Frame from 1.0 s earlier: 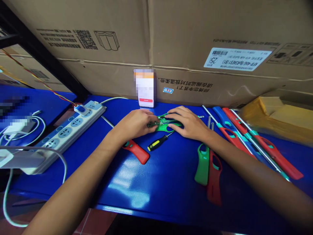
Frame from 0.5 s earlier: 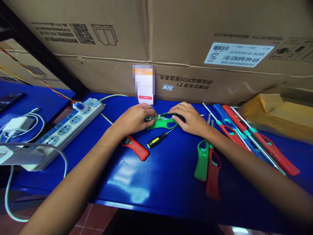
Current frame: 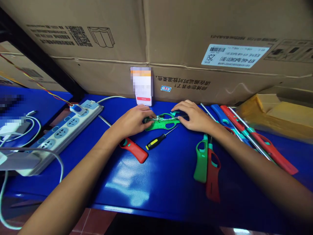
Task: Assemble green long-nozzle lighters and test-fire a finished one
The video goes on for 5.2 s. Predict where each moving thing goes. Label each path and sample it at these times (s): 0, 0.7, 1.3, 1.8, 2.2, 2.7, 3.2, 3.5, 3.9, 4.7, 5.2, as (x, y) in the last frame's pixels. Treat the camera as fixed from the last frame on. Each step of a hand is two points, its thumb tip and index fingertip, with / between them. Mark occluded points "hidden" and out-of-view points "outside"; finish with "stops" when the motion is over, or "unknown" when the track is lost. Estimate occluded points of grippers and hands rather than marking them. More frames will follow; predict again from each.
open green lighter body with nozzle: (159, 118) (157, 120) (147, 128) (143, 131) (144, 133) (150, 135) (154, 134) (157, 136) (157, 134) (158, 141) (160, 141)
green lighter shell half: (160, 125) (160, 125) (160, 125) (160, 125) (154, 139) (169, 142) (170, 144) (171, 150) (170, 154) (178, 152) (187, 143)
black and yellow screwdriver: (156, 142) (156, 142) (156, 142) (156, 142) (155, 148) (167, 160) (192, 177) stops
left hand: (153, 122)/(155, 120) (149, 124)/(151, 122) (146, 132)/(146, 125) (144, 132)/(144, 124) (148, 135)/(153, 114) (156, 139)/(155, 114) (158, 137)/(157, 120) (160, 137)/(156, 120) (158, 137)/(147, 120) (151, 125)/(146, 121) (147, 128)/(158, 125)
right hand: (179, 117)/(171, 113) (179, 116)/(177, 117) (170, 115)/(164, 118) (162, 114)/(157, 116) (156, 151)/(153, 144) (176, 158)/(165, 156) (179, 137)/(172, 136) (161, 139)/(166, 136) (159, 137)/(160, 134) (163, 141)/(165, 140) (159, 151)/(167, 143)

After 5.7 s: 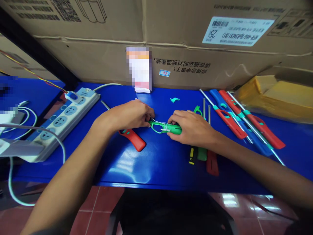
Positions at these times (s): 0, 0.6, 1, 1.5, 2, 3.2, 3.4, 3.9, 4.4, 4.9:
open green lighter body with nozzle: (164, 127) (161, 117) (162, 116) (161, 119) (160, 116) (161, 115) (161, 116) (161, 116) stops
green lighter shell half: (197, 112) (190, 129) stops
left hand: (147, 125)/(151, 124) (143, 118)/(147, 112) (151, 120)/(156, 116) (150, 121)/(154, 113) (149, 120)/(152, 115) (151, 119)/(156, 115) (151, 119)/(156, 116) (152, 120)/(156, 117) (151, 120)/(155, 117) (158, 121)/(164, 117)
right hand: (169, 132)/(170, 126) (168, 124)/(163, 116) (175, 121)/(166, 111) (178, 114)/(171, 113) (174, 116)/(167, 114) (176, 114)/(172, 113) (178, 112)/(172, 111) (179, 115)/(173, 115) (175, 114)/(171, 115) (174, 114)/(171, 114)

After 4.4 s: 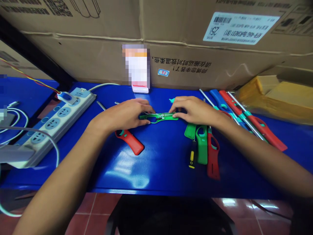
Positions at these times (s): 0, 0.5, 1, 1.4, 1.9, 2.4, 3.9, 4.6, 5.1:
left hand: (150, 122)/(154, 118) (157, 123)/(164, 118) (161, 117)/(164, 118) (162, 118)/(164, 116) (161, 115)/(161, 115) (161, 114)/(162, 116) (157, 117)/(159, 115) (159, 120)/(160, 116) (162, 117)/(161, 113)
right hand: (174, 115)/(171, 116) (174, 116)/(171, 115) (171, 118)/(170, 116) (170, 116)/(169, 115) (169, 116)/(164, 113) (169, 116)/(164, 115) (168, 117)/(166, 116) (167, 116)/(166, 116) (168, 115)/(165, 113)

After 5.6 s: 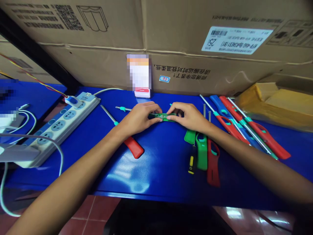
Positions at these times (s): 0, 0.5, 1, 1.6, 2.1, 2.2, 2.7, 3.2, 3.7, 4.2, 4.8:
right hand: (166, 118)/(169, 117) (167, 118)/(168, 114) (167, 117)/(165, 114) (168, 117)/(162, 116) (166, 118)/(161, 116) (166, 118)/(161, 116) (166, 118)/(161, 116) (166, 117)/(166, 117) stops

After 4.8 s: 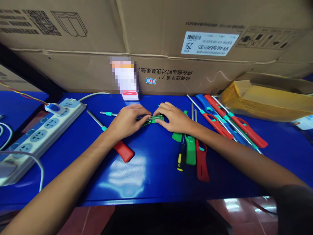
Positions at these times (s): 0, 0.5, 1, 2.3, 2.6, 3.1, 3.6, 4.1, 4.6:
left hand: (150, 117)/(152, 118) (145, 116)/(148, 119) (143, 119)/(148, 120) (145, 120)/(147, 120) (145, 120)/(147, 121) (144, 120)/(147, 121) (145, 120)/(147, 120) (146, 120)/(146, 120) (147, 119)/(149, 119)

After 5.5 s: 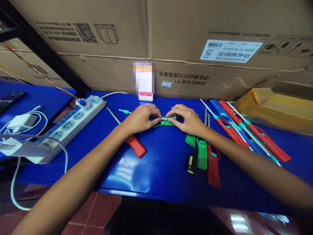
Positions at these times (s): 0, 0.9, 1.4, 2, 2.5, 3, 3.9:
left hand: (160, 119)/(160, 121) (160, 130)/(160, 123) (160, 128)/(161, 123) (160, 128)/(162, 123) (159, 126)/(161, 122) (161, 125)/(164, 121) (162, 120)/(162, 121)

